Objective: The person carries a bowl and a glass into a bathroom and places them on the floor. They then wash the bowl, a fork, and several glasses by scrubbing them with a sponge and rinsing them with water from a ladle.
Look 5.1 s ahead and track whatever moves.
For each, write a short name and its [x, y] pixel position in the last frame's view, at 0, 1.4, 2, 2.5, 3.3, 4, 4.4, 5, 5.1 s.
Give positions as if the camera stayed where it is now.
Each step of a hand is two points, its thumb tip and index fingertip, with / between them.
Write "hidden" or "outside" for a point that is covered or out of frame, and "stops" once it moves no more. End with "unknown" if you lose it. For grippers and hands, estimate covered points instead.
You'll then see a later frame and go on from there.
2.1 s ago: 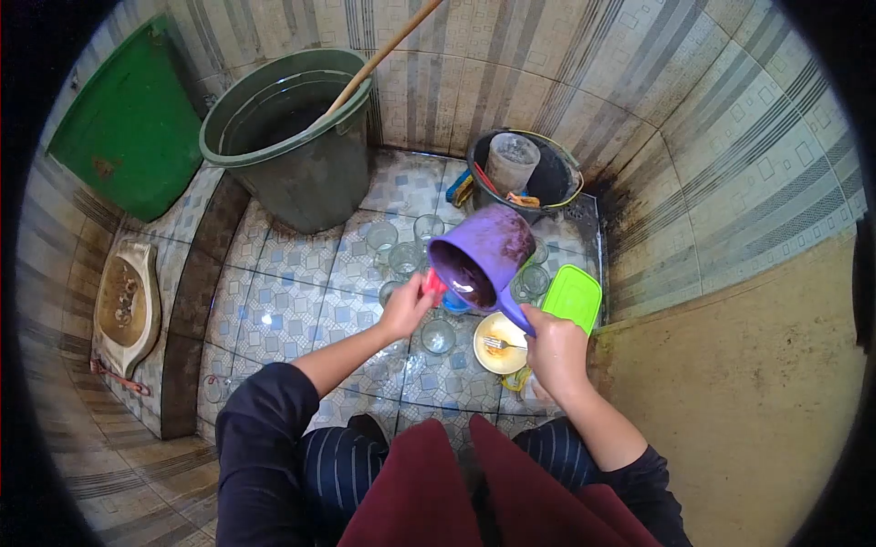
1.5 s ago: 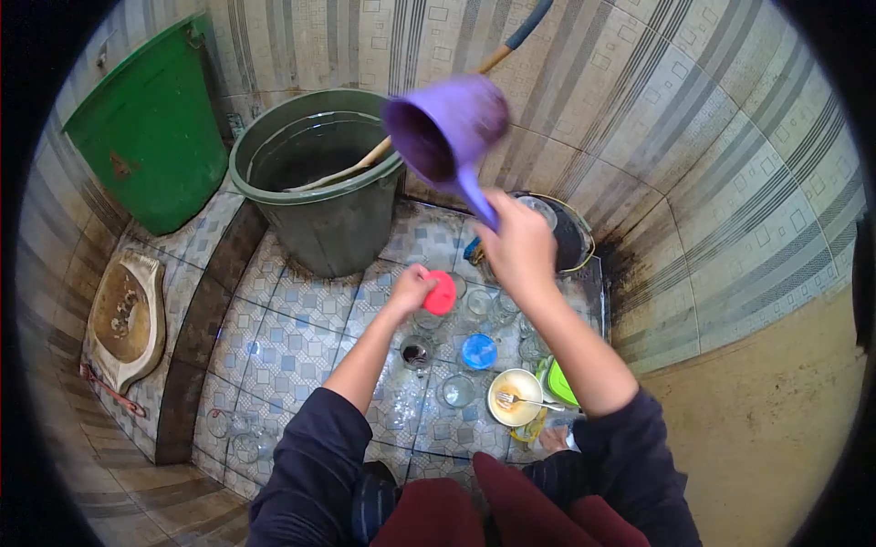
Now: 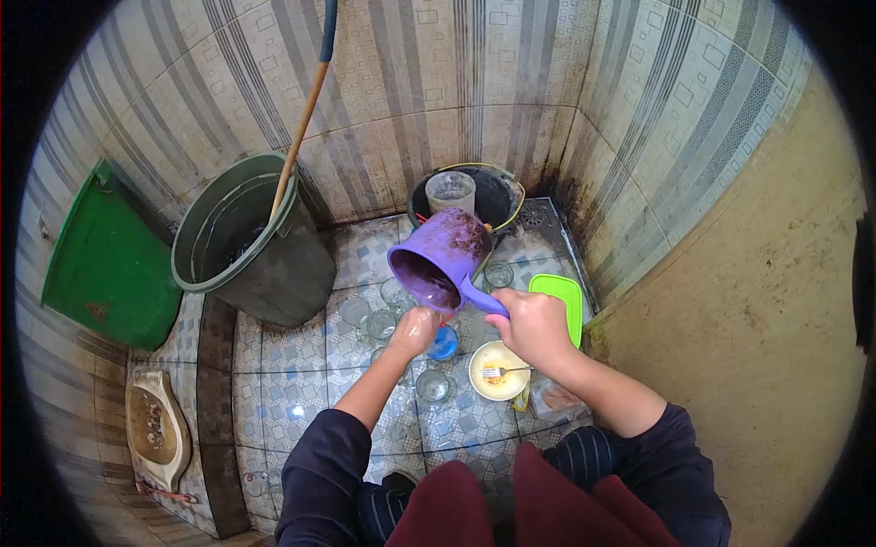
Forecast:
purple plastic water ladle: [441, 260] [367, 317] [348, 344] [349, 351] [218, 206] [219, 203] [304, 155] [498, 221] [500, 235]
round pink-red lid: hidden [293, 406] [276, 490] [278, 497] stops
clear glass mug: [434, 386] [434, 386] [434, 386] [434, 386] [403, 384] [317, 320] [383, 266] [466, 294] [472, 297]
left hand: [438, 323]/[438, 318] [300, 421]/[296, 420] [286, 503]/[279, 499] [314, 469]/[291, 455] [415, 399]/[399, 370] [330, 331]/[305, 312] [402, 282]/[370, 262] [458, 268]/[447, 267] [451, 261]/[460, 266]
right hand: [492, 320]/[500, 304] [439, 363]/[440, 346] [418, 381]/[420, 365] [417, 385]/[421, 365] [258, 218]/[262, 206] [249, 204]/[260, 206] [372, 176]/[386, 170] [548, 271]/[561, 260] [551, 282]/[564, 272]

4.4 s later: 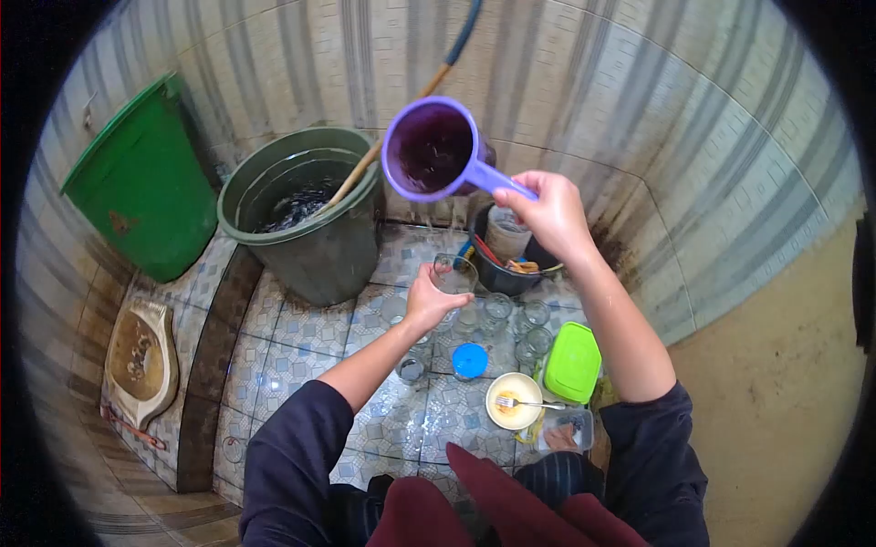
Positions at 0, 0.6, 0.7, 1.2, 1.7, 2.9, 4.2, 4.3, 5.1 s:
purple plastic water ladle: [437, 150] [581, 268] [579, 280] [586, 295] [590, 289] [572, 300] [355, 162] [311, 165] [290, 175]
clear glass mug: [453, 276] [518, 324] [523, 327] [502, 316] [515, 326] [505, 344] [326, 331] [281, 352] [257, 419]
left hand: [469, 297]/[440, 269] [518, 298]/[503, 294] [514, 290]/[515, 296] [481, 294]/[510, 307] [505, 297]/[526, 318] [501, 308]/[521, 323] [315, 324]/[319, 323] [291, 350]/[270, 350] [265, 408]/[245, 423]
right hand: [499, 195]/[508, 194] [609, 322]/[620, 315] [609, 332]/[620, 325] [613, 348]/[624, 342] [614, 348]/[626, 342] [603, 366]/[614, 360] [403, 206]/[417, 194] [355, 193]/[365, 182] [320, 173]/[328, 180]

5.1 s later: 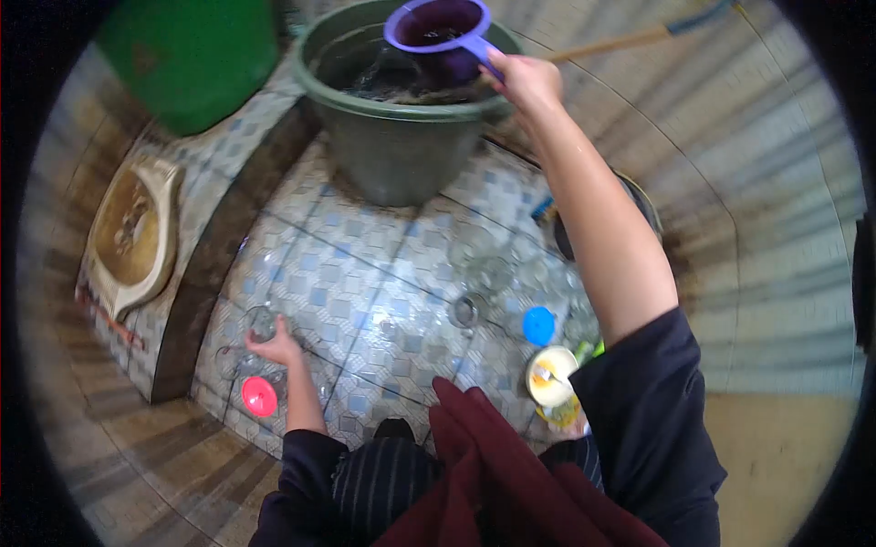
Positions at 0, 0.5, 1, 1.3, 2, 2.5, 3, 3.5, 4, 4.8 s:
purple plastic water ladle: [441, 38] [683, 173] [677, 333] [676, 339] [684, 344] [650, 318] [624, 294] [631, 320] [638, 335] [729, 333]
round blue lid: [538, 325] [538, 325] [564, 309] [557, 317] [505, 287] [451, 257] [256, 321] [258, 330] stops
clear glass mug: [525, 324] [525, 324] [525, 324] [525, 324] [525, 324] [525, 324] [525, 324] [525, 324] [532, 314] [596, 310]
left hand: [279, 315]/[249, 330] [481, 335]/[487, 309] [574, 319]/[573, 303] [579, 306]/[576, 294] [578, 322]/[583, 317] [449, 276]/[444, 272] [269, 326]/[255, 324] [518, 347]/[520, 312] [543, 333]/[541, 295] [616, 284]/[615, 307]
right hand: [488, 55]/[490, 68] [733, 226]/[716, 228] [679, 375]/[686, 366] [675, 383]/[683, 374] [681, 386]/[686, 381] [674, 375]/[670, 372] [660, 357]/[656, 354] [640, 379]/[647, 371] [646, 385]/[652, 380] [704, 398]/[714, 393]

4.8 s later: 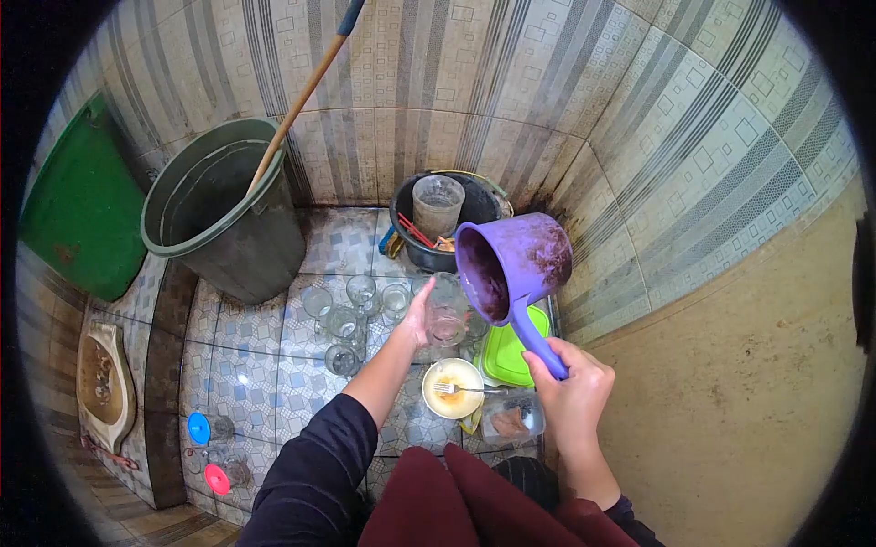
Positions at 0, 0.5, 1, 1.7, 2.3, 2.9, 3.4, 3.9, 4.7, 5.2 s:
purple plastic water ladle: [513, 267] [466, 240] [214, 174] [272, 128] [449, 189] [428, 225] [206, 174] [191, 212] stops
round blue lid: [199, 428] [199, 428] [199, 428] [199, 428] [199, 428] [199, 428] [199, 428] [199, 428] [199, 428] [208, 408]
clear glass mug: [218, 428] [218, 428] [218, 428] [218, 428] [218, 428] [218, 428] [218, 428] [218, 428] [218, 428] [222, 408]
clear glass mug: [448, 310] [435, 304] [346, 307] [372, 300] [435, 312] [417, 284] [341, 299] [253, 371] [157, 463] [165, 445]
left hand: [433, 279]/[460, 298] [435, 324]/[423, 282] [317, 271]/[357, 279] [347, 274]/[377, 288] [417, 278]/[443, 297] [426, 299]/[394, 266] [355, 310]/[333, 278] [354, 304]/[356, 280] [136, 471]/[143, 443] [145, 453]/[154, 420]
right hand: [534, 356]/[549, 344] [483, 333]/[495, 317] [211, 196]/[217, 194] [261, 232]/[268, 194] [407, 271]/[412, 257] [480, 286]/[470, 275] [242, 200]/[231, 178] [373, 278]/[368, 281] [202, 406]/[193, 406] [233, 412]/[237, 409]

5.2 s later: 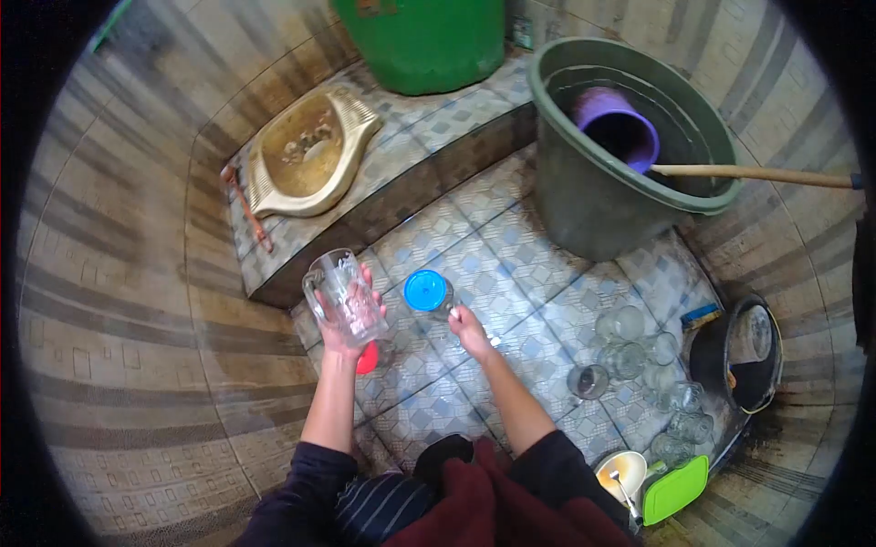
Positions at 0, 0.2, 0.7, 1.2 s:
round blue lid: [426, 290] [480, 316] hidden hidden
clear glass mug: [438, 302] [491, 328] hidden hidden
clear glass mug: [346, 297] [392, 297] hidden hidden
left hand: [314, 293]/[362, 266] [348, 294]/[413, 257] unknown
right hand: [448, 318]/[453, 317] [505, 342]/[514, 343] unknown

